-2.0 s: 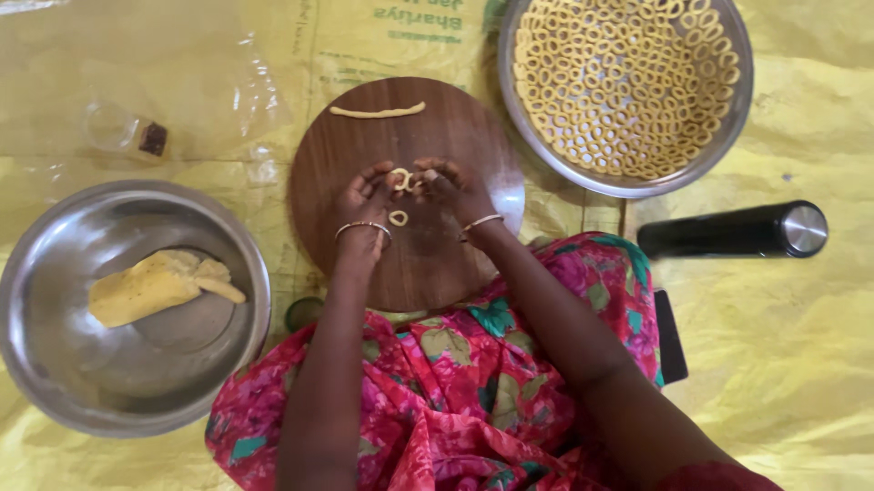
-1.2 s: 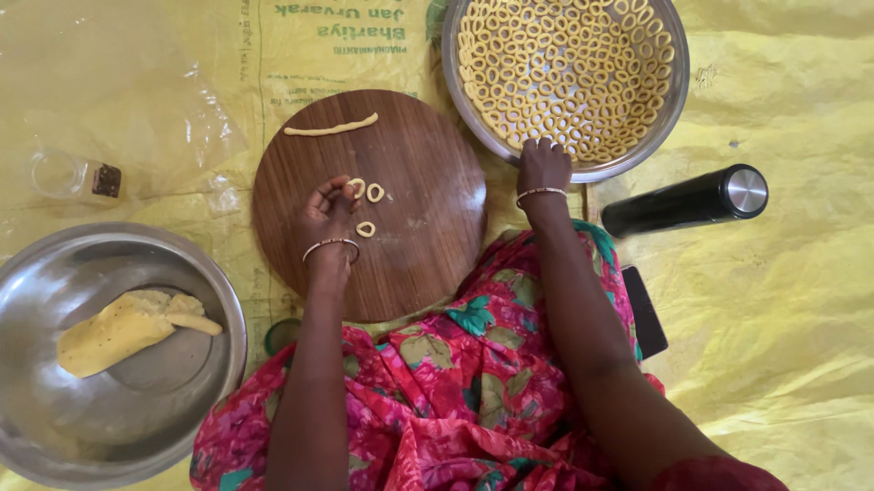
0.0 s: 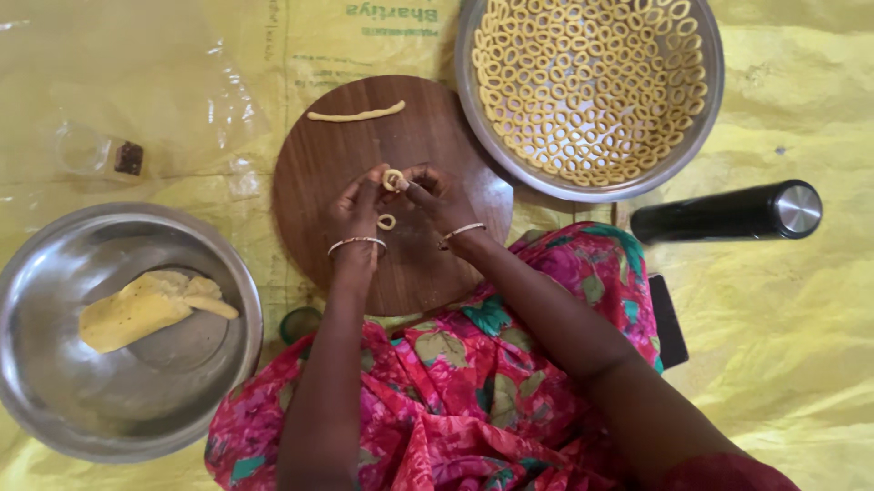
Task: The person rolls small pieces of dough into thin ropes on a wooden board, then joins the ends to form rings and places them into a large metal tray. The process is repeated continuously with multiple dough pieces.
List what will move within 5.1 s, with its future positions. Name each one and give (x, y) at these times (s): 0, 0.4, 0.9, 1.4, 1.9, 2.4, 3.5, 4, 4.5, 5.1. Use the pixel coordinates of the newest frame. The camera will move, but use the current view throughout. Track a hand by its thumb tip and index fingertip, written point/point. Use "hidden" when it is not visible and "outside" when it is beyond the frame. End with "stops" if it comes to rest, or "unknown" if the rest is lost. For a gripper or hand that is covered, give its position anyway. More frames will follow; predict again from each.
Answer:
small dough ring: (393, 180) (508, 99) (503, 103) (500, 97) hidden hidden hidden hidden hidden hidden
small dough ring: (403, 187) (403, 187) (403, 187) (403, 187) (403, 187) (408, 188) (511, 85) (499, 88) hidden hidden
left hand: (373, 174)/(385, 168) (370, 180)/(370, 171) (378, 192)/(379, 183) (378, 184)/(381, 177) (376, 183)/(374, 176) (373, 181)/(371, 173) (371, 184)/(373, 177) (371, 183)/(373, 176) (373, 183)/(375, 178) (363, 178)/(365, 171)
right hand: (404, 187)/(400, 184) (486, 93)/(490, 94) (490, 96)/(498, 93) (491, 90)/(492, 87) (479, 101)/(480, 95) (410, 185)/(406, 172) (497, 98)/(508, 82) (488, 103)/(496, 82) (496, 100)/(497, 82) (410, 187)/(410, 177)

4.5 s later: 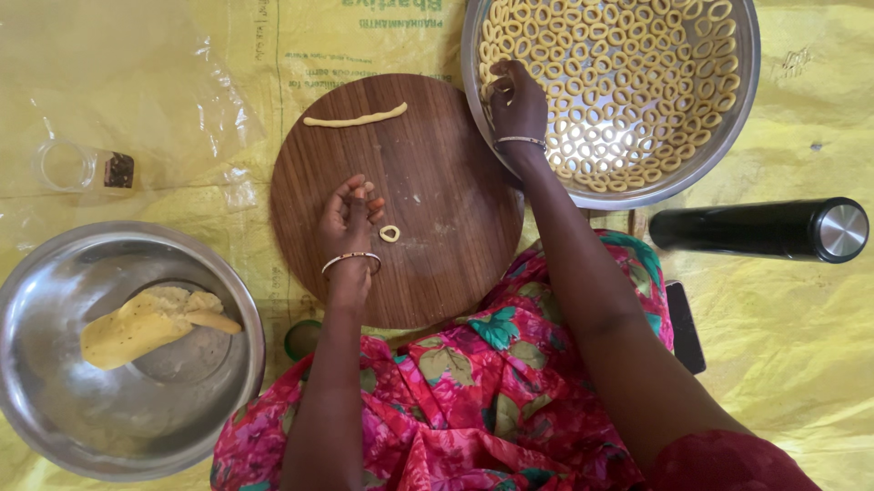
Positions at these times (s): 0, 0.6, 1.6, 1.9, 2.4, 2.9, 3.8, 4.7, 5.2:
small dough ring: (389, 233) (389, 233) (513, 97) (508, 105) (502, 106) hidden hidden hidden hidden
small dough ring: hidden hidden hidden hidden hidden hidden hidden (531, 110) (502, 108)
left hand: (360, 190)/(363, 181) (350, 184)/(352, 174) (350, 183)/(352, 173) (350, 183)/(353, 174) (351, 185)/(353, 175) (349, 183)/(351, 173) (324, 180)/(324, 167) (335, 181)/(336, 171) (339, 184)/(339, 175)
right hand: (495, 88)/(496, 68) (402, 188)/(402, 178) (505, 96)/(512, 89) (497, 107)/(504, 94) (493, 105)/(495, 99) (503, 105)/(500, 96) (381, 194)/(383, 183) (522, 105)/(518, 99) (491, 108)/(495, 101)

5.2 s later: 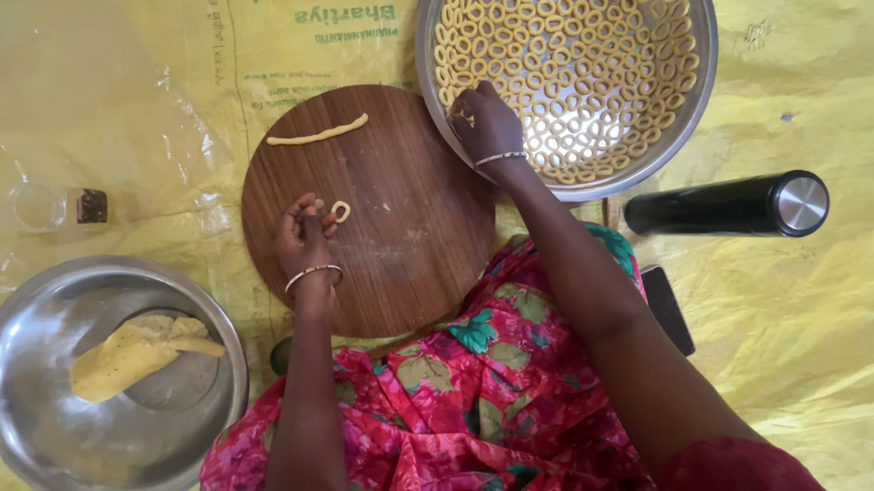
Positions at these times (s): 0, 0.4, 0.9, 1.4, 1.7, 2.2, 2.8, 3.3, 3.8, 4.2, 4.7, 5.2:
small dough ring: (340, 211) (341, 210) (341, 209) (342, 210) (341, 209) (341, 213) (496, 121) (484, 120) (481, 128) hidden hidden hidden
small dough ring: (466, 117) (482, 103) (473, 117) (474, 117) hidden hidden hidden hidden hidden hidden hidden hidden
right hand: (454, 118)/(458, 111) (462, 100)/(472, 96) (455, 119)/(465, 113) (461, 118)/(466, 114) (466, 113)/(465, 107) (346, 208)/(346, 200) (478, 125)/(489, 112) (474, 124)/(481, 107) (469, 133)/(470, 115) (471, 126)/(468, 114) (514, 106)/(507, 102) (493, 183)/(509, 166)

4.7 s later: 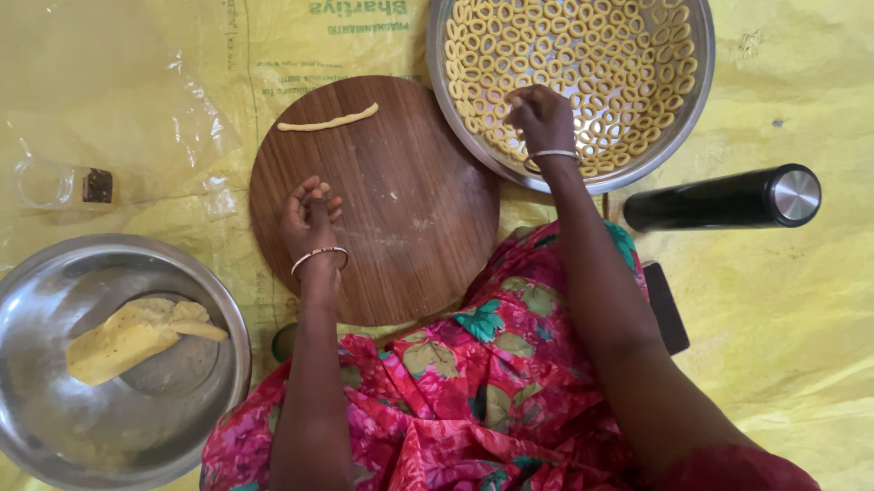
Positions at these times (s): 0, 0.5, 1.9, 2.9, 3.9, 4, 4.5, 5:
round metal tray of dough rings: (569, 57) (564, 59) (535, 74) stops
thin dough rope: (329, 124) (329, 124) (344, 247) (363, 171) (366, 170) (374, 178) (359, 170) (367, 180)
left hand: (316, 191)/(316, 181) (306, 190)/(305, 179) (250, 190)/(244, 173) (250, 186)/(249, 170) (254, 190)/(252, 175) stops
right hand: (516, 102)/(510, 97) (495, 177)/(510, 160) (353, 237)/(336, 232) (374, 177)/(367, 120) (365, 205)/(359, 150) (382, 224)/(373, 171) (351, 204)/(344, 149) (348, 242)/(330, 188)

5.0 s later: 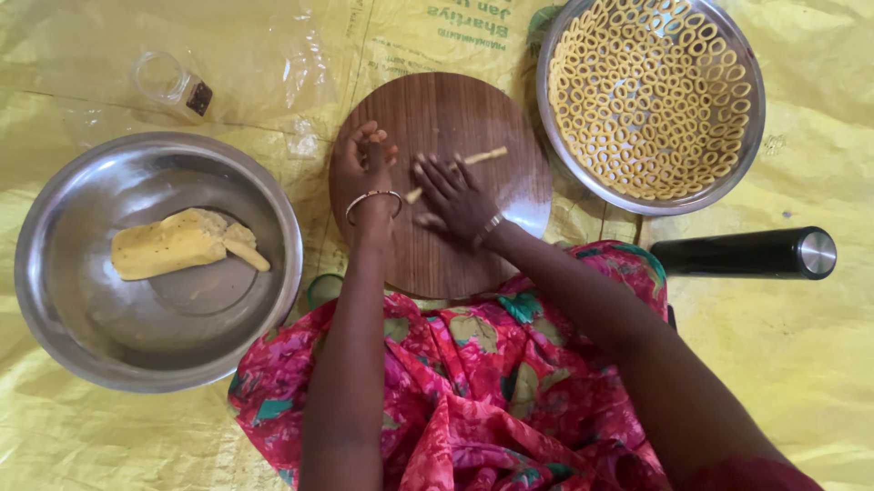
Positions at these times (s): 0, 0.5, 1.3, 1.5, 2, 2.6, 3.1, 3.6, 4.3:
thin dough rope: (455, 166) (463, 186) (460, 183) (454, 175) (458, 178) (454, 188) (455, 188) (456, 188) hidden
right hand: (416, 218)/(418, 165) (426, 260)/(432, 201) (427, 266)/(422, 213) (396, 235)/(395, 184) (407, 228)/(398, 208) (465, 198)/(468, 171) (406, 114)/(421, 68) (440, 235)/(443, 183) (443, 194)/(436, 175)

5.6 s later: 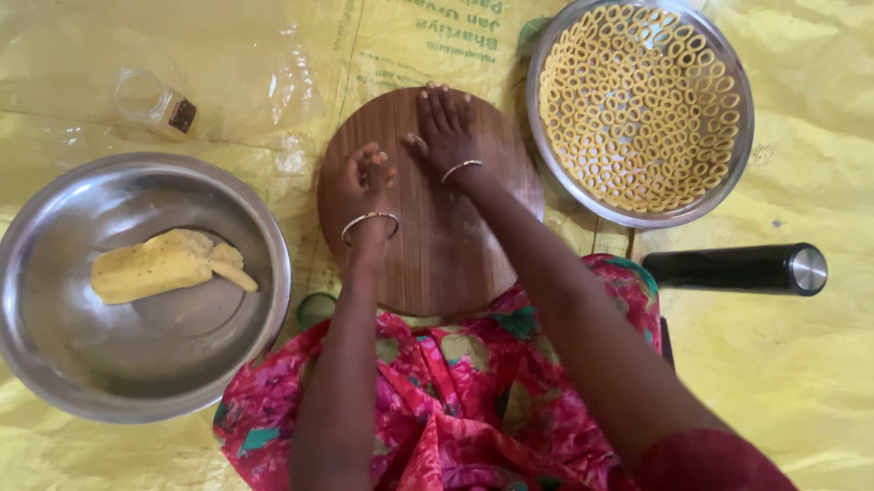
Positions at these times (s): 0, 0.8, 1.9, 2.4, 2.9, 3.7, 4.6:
thin dough rope: hidden hidden (449, 192) (457, 212) (443, 186) (449, 205) (454, 205)
right hand: (410, 140)/(426, 97) (453, 225)/(453, 188) (434, 217)/(455, 171) (444, 271)/(451, 215) (406, 224)/(419, 168) (427, 260)/(436, 202) (447, 251)/(464, 193)

